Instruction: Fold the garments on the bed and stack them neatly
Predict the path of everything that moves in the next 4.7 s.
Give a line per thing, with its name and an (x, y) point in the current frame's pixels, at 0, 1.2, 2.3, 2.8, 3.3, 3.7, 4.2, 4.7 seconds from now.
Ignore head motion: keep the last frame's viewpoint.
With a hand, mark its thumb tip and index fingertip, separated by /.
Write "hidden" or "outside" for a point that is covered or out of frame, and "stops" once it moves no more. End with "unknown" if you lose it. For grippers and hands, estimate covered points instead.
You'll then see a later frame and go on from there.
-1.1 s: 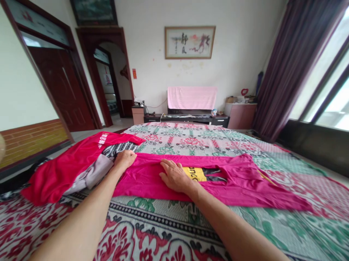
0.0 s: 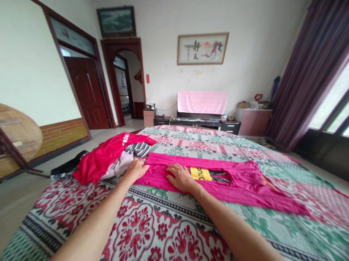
magenta T-shirt with yellow print: (214, 180) (213, 180) (212, 179) (211, 178) (205, 176) (223, 176) (226, 181) (226, 181)
left hand: (148, 165)/(143, 170) (142, 161)/(142, 166) (150, 161)/(146, 164) (144, 180)/(134, 181) (142, 178)/(136, 179) (163, 173)/(166, 174) (182, 185)/(184, 185) (189, 184)/(192, 182)
right hand: (168, 176)/(165, 171) (166, 175)/(161, 173) (144, 179)/(145, 181) (156, 155)/(153, 151) unknown

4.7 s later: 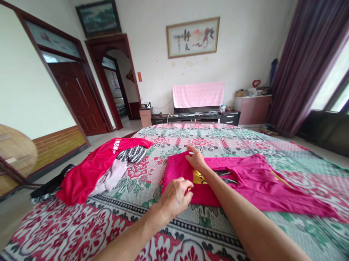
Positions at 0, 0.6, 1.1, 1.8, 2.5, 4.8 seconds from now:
magenta T-shirt with yellow print: (232, 183) (231, 182) (229, 182) (224, 182) (224, 184) (206, 179)
left hand: (190, 192)/(194, 188) (197, 196)/(197, 201) (170, 183)/(161, 194) (172, 190)/(160, 193) (176, 183)/(170, 180) (156, 168)/(158, 167)
right hand: (187, 156)/(185, 147) (192, 159)/(186, 151) (178, 159)/(174, 158) (174, 167)/(171, 169) (209, 165)/(204, 160) unknown

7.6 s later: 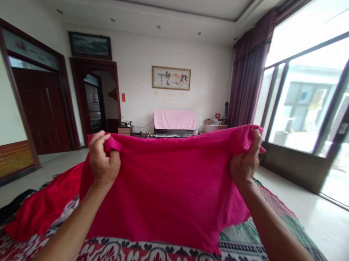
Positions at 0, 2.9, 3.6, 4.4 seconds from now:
magenta T-shirt with yellow print: (172, 185) (171, 141) (167, 176) (166, 184)
left hand: (113, 146)/(110, 134) (124, 146)/(124, 144) (120, 191)/(126, 189) (112, 201)/(113, 205)
right hand: (237, 149)/(255, 130) (212, 134)/(208, 130) (212, 194)/(204, 192) (221, 202)/(221, 206)

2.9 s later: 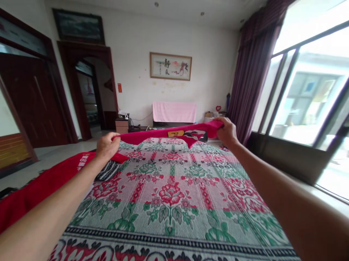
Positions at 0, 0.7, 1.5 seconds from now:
magenta T-shirt with yellow print: (172, 133) (167, 171) (166, 181)
left hand: (118, 138)/(119, 137) (116, 187)/(122, 185) (105, 200)/(107, 204)
right hand: (218, 126)/(213, 121) (216, 190)/(207, 188) (226, 199)/(226, 203)

